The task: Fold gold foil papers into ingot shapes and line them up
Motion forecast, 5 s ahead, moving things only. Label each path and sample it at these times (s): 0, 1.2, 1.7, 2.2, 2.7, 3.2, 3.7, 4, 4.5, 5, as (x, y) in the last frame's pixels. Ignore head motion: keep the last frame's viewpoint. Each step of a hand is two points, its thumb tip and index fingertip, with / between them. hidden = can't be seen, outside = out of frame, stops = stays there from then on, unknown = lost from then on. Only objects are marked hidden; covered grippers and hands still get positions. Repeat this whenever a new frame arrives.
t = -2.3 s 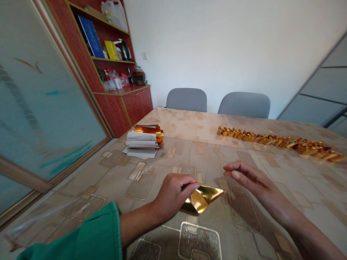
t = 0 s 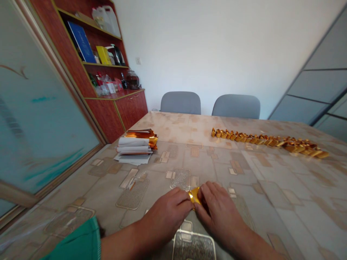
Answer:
gold foil paper: (195, 195) (200, 200) (199, 201) (204, 214) (200, 215) (200, 210) stops
left hand: (191, 210)/(195, 214) (195, 203)/(197, 201) (193, 197)/(199, 187) (202, 216)/(194, 223) (192, 234)/(200, 229) (189, 236)/(204, 222) (192, 233)/(203, 229) (192, 231)/(203, 226) (191, 227)/(201, 226) (191, 233)/(201, 226)
right hand: (197, 200)/(200, 204) (203, 196)/(198, 200) (209, 196)/(205, 196) (210, 224)/(208, 228) (205, 228)/(205, 232) (205, 205)/(204, 211) stops

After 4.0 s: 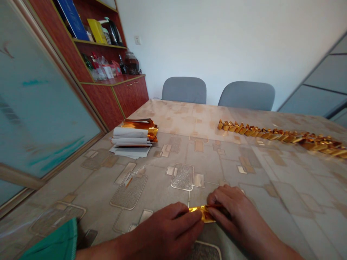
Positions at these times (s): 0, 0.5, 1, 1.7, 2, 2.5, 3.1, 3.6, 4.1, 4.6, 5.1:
gold foil paper: (203, 213) (204, 214) (204, 213) (203, 214) (204, 213) (204, 215) (201, 211) (203, 206) (204, 188) (208, 195) (216, 207)
left hand: (195, 238)/(208, 233) (194, 233)/(205, 231) (193, 239)/(206, 231) (187, 252)/(210, 234) outside/(207, 236) outside/(205, 239) (201, 220)/(197, 210) (201, 206)/(199, 212) (195, 186)/(191, 194) (201, 189)/(195, 197) (206, 200)/(205, 197)
right hand: (209, 208)/(212, 213) (209, 208)/(212, 212) (209, 207)/(210, 213) (211, 210)/(211, 211) (208, 212)/(212, 210) (210, 212)/(212, 212) (211, 204)/(206, 205) (208, 204)/(206, 211) (243, 174)/(228, 177) (216, 201)/(210, 203) (216, 199)/(214, 204)

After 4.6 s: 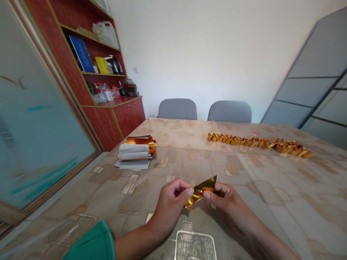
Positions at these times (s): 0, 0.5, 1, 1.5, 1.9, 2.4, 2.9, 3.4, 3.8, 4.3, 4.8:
gold foil paper: (200, 191) (206, 200) (202, 196) (202, 213) (200, 202) (201, 210) (192, 192) (195, 198) (194, 198) (192, 194) (194, 191)
left hand: (194, 187)/(190, 195) (198, 194)/(198, 195) (199, 202)/(190, 200) (201, 206)/(199, 211) (202, 198)/(195, 201) (204, 207)/(195, 210) (194, 188)/(187, 190) (195, 192)/(192, 192) (196, 196)/(192, 190) (196, 192)/(190, 192) (201, 196)/(196, 195)
right hand: (205, 194)/(202, 199) (205, 192)/(205, 199) (207, 190)/(208, 196) (204, 197)/(203, 198) (203, 195)/(208, 201) (202, 195)/(205, 205) (209, 200)/(197, 189) (203, 208)/(193, 204) (200, 210)/(195, 212) (200, 215)/(192, 211) (200, 193)/(201, 199)

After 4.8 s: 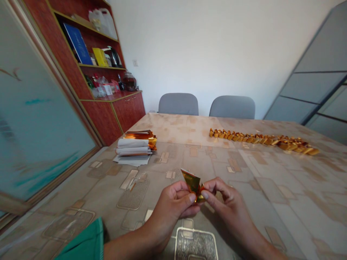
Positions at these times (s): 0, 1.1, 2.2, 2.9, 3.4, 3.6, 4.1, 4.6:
left hand: (202, 193)/(197, 192) (200, 189)/(198, 193) (196, 186)/(191, 185) (199, 191)/(194, 187) (198, 189)/(192, 184) (199, 192)/(194, 186) (198, 190)/(194, 186) (200, 192)/(197, 188)
right hand: (202, 190)/(202, 196) (199, 196)/(202, 205) (199, 194)/(203, 192) (200, 198)/(200, 201) (197, 194)/(202, 196) (196, 196)/(204, 200) (200, 195)/(205, 195) (197, 195)/(205, 198)

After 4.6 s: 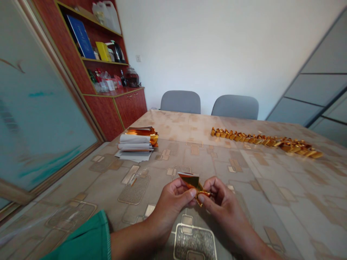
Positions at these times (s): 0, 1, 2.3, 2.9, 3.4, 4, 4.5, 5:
gold foil paper: (195, 186) (193, 184) (192, 184) (193, 185) (197, 201) (206, 202) (202, 213) (203, 211)
left hand: (202, 190)/(198, 185) (201, 187)/(196, 183) (200, 188)/(194, 180) (200, 189)/(193, 180) (192, 190)/(193, 196) (199, 187)/(195, 187) (207, 199)/(195, 202) (207, 197)/(200, 197)
right hand: (197, 193)/(205, 195) (201, 193)/(204, 199) (199, 192)/(199, 200) (201, 191)/(203, 203) (201, 199)/(204, 171) (207, 187)/(208, 180) (206, 188)/(209, 200) (210, 185)/(206, 190)

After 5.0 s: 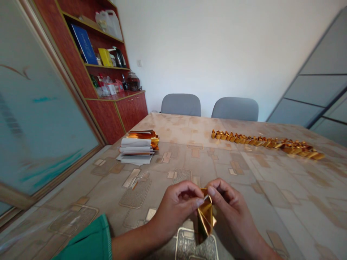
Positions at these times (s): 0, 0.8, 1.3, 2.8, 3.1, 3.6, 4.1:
gold foil paper: (204, 214) (197, 196) (196, 189) (200, 190) stops
left hand: (207, 200)/(201, 200) (197, 187)/(191, 184) (198, 191)/(193, 187) (204, 196)/(198, 188) (204, 195)/(197, 190) (204, 194)/(195, 190) (199, 187)/(189, 188)
right hand: (210, 188)/(207, 193) (202, 209)/(190, 199) (201, 200)/(200, 206) (202, 193)/(204, 207) (199, 198)/(201, 211) (201, 195)/(204, 208) (200, 196)/(205, 197)

